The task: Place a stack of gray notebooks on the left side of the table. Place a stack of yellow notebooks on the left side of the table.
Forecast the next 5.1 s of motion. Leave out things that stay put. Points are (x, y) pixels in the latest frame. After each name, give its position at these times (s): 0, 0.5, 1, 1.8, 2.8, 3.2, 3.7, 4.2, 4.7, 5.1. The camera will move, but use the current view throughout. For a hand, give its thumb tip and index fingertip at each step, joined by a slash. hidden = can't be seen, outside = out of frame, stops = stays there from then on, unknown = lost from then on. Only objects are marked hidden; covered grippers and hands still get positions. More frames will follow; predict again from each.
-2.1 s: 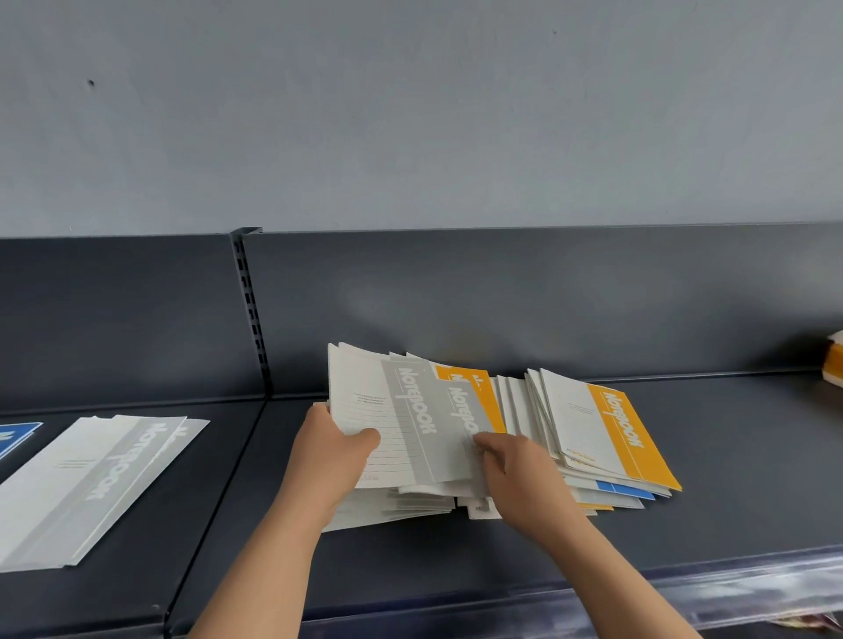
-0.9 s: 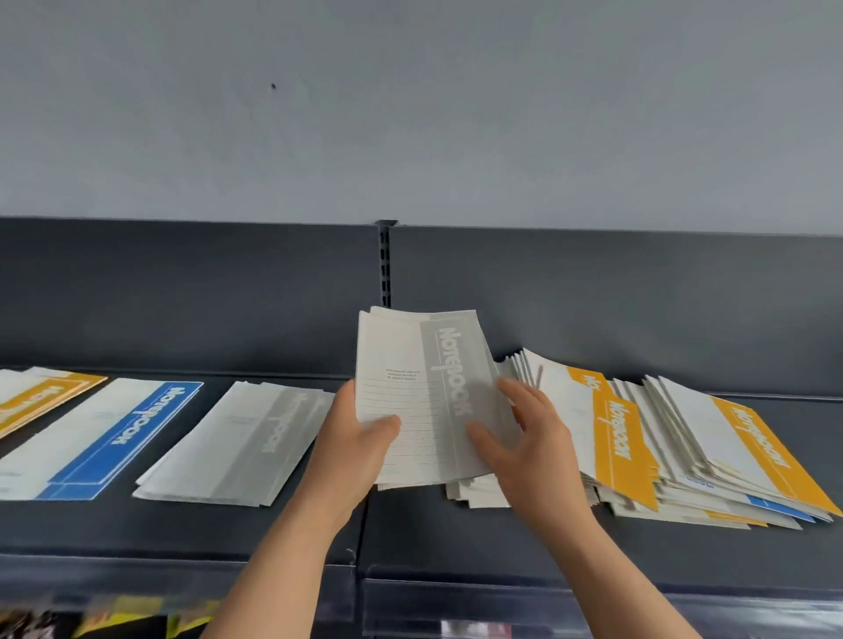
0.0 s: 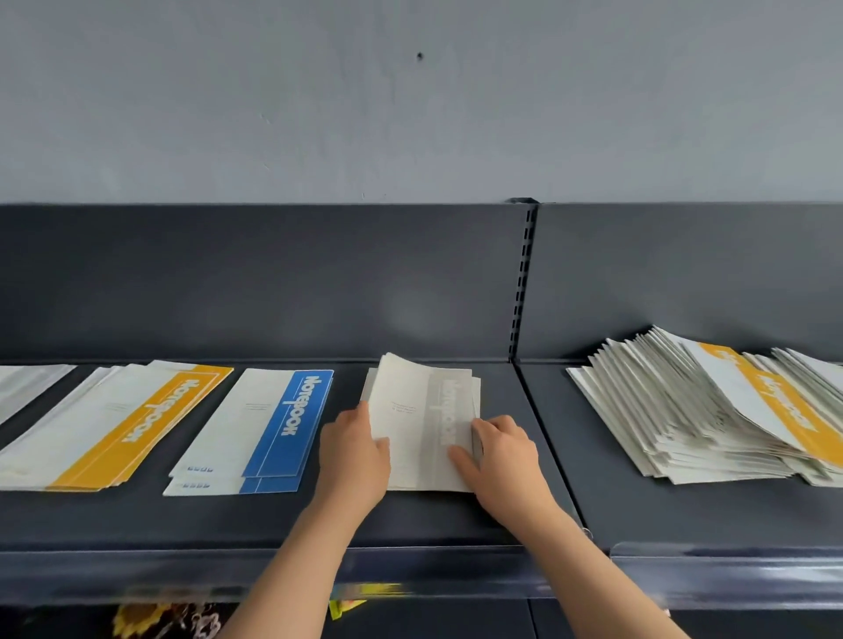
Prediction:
stack of yellow notebooks: (764, 398) (764, 398) (764, 398) (705, 382) (690, 389) (669, 370) (556, 376) (396, 409) (306, 397) (248, 400)
left hand: (382, 431)/(372, 404) (453, 405)/(446, 384) (675, 381)/(661, 373) (703, 374)/(696, 370) (693, 395)/(691, 380) (683, 390)/(671, 356) (545, 393)/(525, 362) (354, 418)/(344, 390) (247, 410)/(244, 382) (177, 413)/(169, 384)
right hand: (453, 442)/(470, 440) (541, 418)/(548, 406) (806, 414)/(795, 420) (806, 402)/(767, 388) (801, 406)/(777, 398) (757, 392)/(757, 386) (623, 395)/(628, 374) (426, 423)/(439, 409) (323, 404)/(341, 386) (245, 406)/(274, 377)

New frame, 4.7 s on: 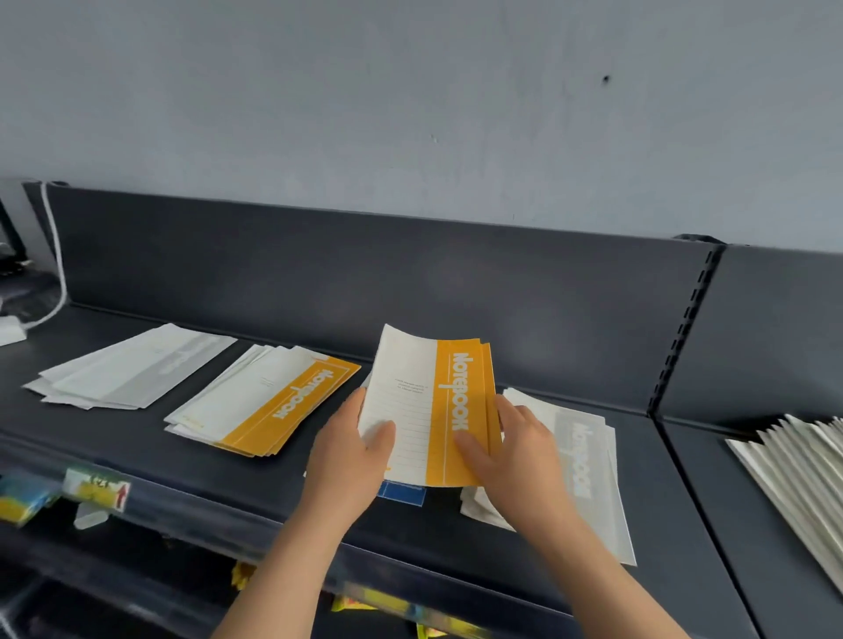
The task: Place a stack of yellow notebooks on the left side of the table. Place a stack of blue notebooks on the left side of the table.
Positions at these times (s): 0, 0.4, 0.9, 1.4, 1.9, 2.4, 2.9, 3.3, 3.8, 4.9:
stack of yellow notebooks: (429, 408) (369, 399) (277, 391) (274, 403) (266, 393) stops
blue notebook: outside outside outside outside outside outside outside outside outside (842, 489)
left hand: (390, 414)/(388, 386) (327, 403)/(323, 374) (220, 385)/(229, 357) (211, 393)/(213, 372) (291, 397)/(304, 374) (571, 483)/(572, 450) outside outside outside outside
right hand: (460, 424)/(476, 409) (384, 408)/(409, 385) (270, 400)/(300, 390) (251, 406)/(288, 413) (343, 431)/(365, 417) (674, 569)/(688, 561) outside outside outside outside

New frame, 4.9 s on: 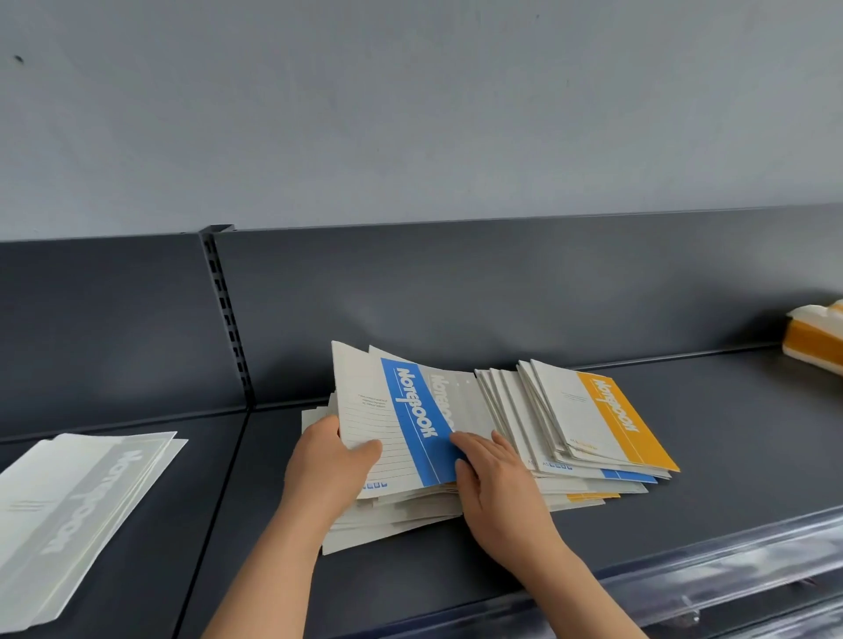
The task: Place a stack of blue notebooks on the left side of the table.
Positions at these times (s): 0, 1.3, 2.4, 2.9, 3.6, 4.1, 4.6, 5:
blue notebook: (395, 422) (172, 435) (9, 525) outside outside outside stops
stack of gray notebooks: (450, 408) (229, 406) (70, 504) (39, 515) stops
left hand: (370, 438)/(377, 423) (87, 485)/(97, 447) outside outside outside outside outside/(24, 492) (259, 518)/(275, 503)
right hand: (459, 456)/(445, 432) (210, 456)/(250, 398) (29, 545)/(88, 514) outside outside outside (83, 566)/(129, 527) (396, 561)/(410, 547)

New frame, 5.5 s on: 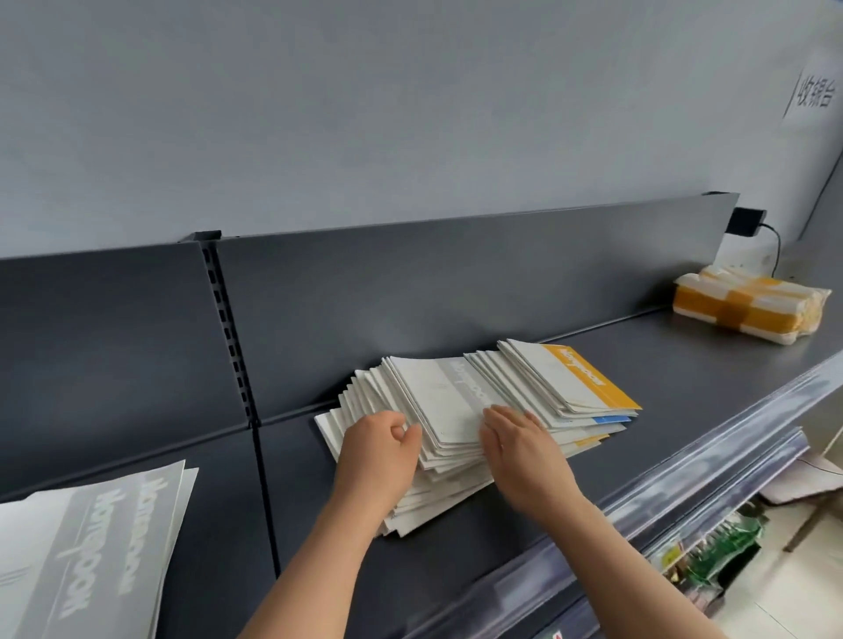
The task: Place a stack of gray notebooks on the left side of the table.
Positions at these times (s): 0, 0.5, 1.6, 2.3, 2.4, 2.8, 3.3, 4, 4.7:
stack of gray notebooks: (450, 398) (421, 409) (392, 406) (194, 514) (138, 535) (23, 581) (51, 591) stops
stack of yellow notebooks: hidden (467, 397) (467, 397) (467, 397) (467, 397) (467, 397) (467, 397) (467, 397) (431, 399)
left hand: (411, 420)/(402, 441) (405, 415)/(399, 422) (364, 432)/(360, 412) (115, 604)/(118, 552) (35, 635)/(31, 588) outside outside (71, 557)/(76, 515) (411, 414)/(396, 441)
right hand: (484, 425)/(483, 433) (475, 429)/(460, 423) (440, 427)/(450, 389) (246, 537)/(257, 473) (189, 565)/(201, 501) (36, 626)/(86, 568) (81, 609)/(130, 564) (214, 525)/(243, 485) (476, 429)/(473, 441)

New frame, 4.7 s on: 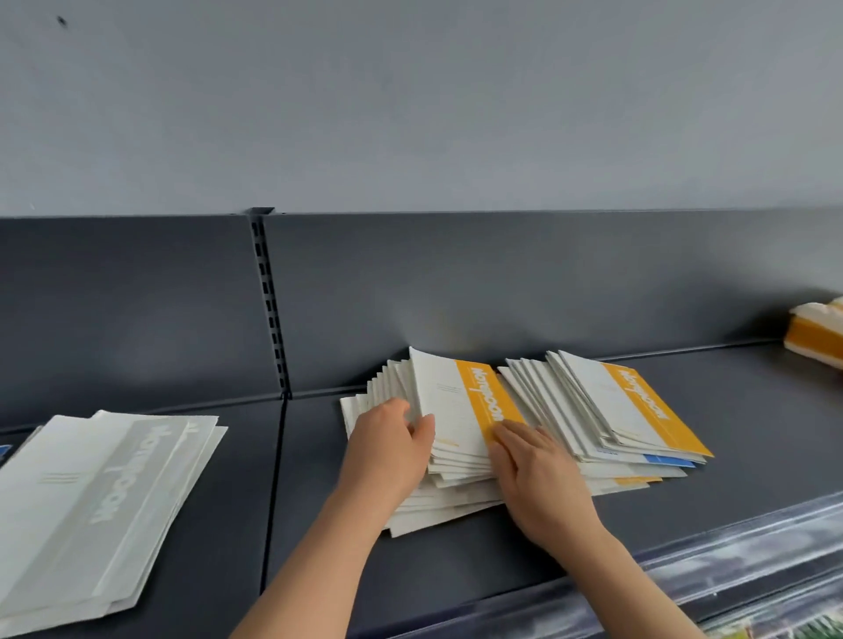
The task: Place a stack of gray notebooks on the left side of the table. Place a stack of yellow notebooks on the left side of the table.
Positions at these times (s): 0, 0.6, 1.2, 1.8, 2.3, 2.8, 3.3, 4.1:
stack of yellow notebooks: (464, 402) (435, 414) (390, 399) (68, 465) outside outside outside outside
left hand: (426, 412)/(404, 438) (393, 430)/(394, 419) (349, 462)/(350, 422) outside outside outside outside outside
right hand: (496, 441)/(494, 454) (505, 440)/(487, 451) (443, 436)/(458, 390) (48, 526)/(79, 464) outside outside outside outside

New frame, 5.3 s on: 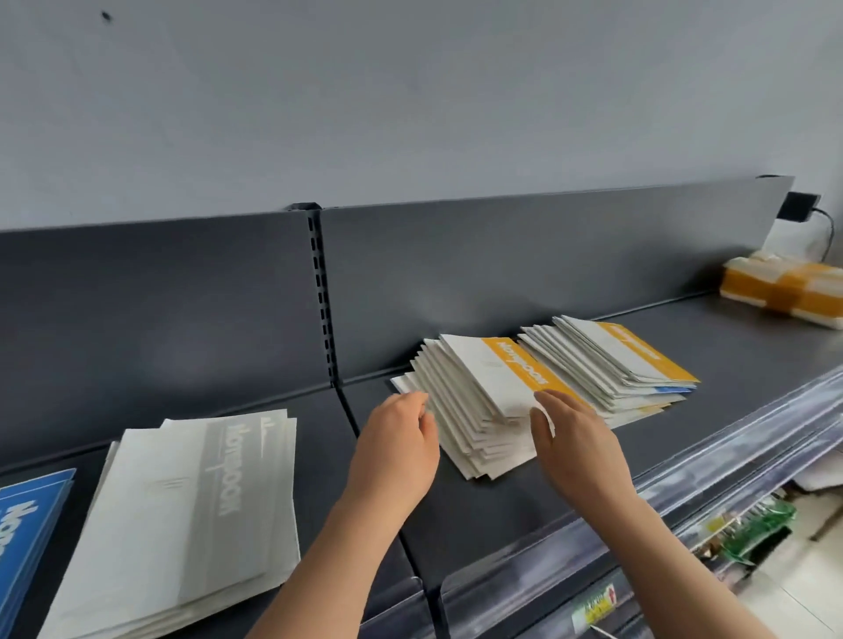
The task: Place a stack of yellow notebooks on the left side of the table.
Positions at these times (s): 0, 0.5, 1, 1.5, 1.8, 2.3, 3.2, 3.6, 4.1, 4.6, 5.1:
yellow notebook: (514, 375) (498, 372) (494, 377) (503, 387) (499, 381) (357, 419) (128, 515) (56, 514) outside outside outside
stack of gray notebooks: hidden (542, 368) (528, 367) (524, 371) (522, 362) (407, 383) (257, 478) (264, 471) stops
left hand: (423, 403)/(430, 414) (480, 381)/(469, 387) (451, 400)/(444, 384) (459, 413)/(447, 396) (456, 416)/(443, 387) (306, 455)/(289, 428) (86, 553)/(69, 522) (1, 558)/outside outside outside outside
right hand: (536, 409)/(534, 404) (524, 410)/(509, 410) (549, 403)/(545, 413) (554, 397)/(543, 415) (546, 394)/(535, 370) (418, 425)/(420, 390) (248, 514)/(259, 506) (173, 509)/(199, 463) outside outside outside

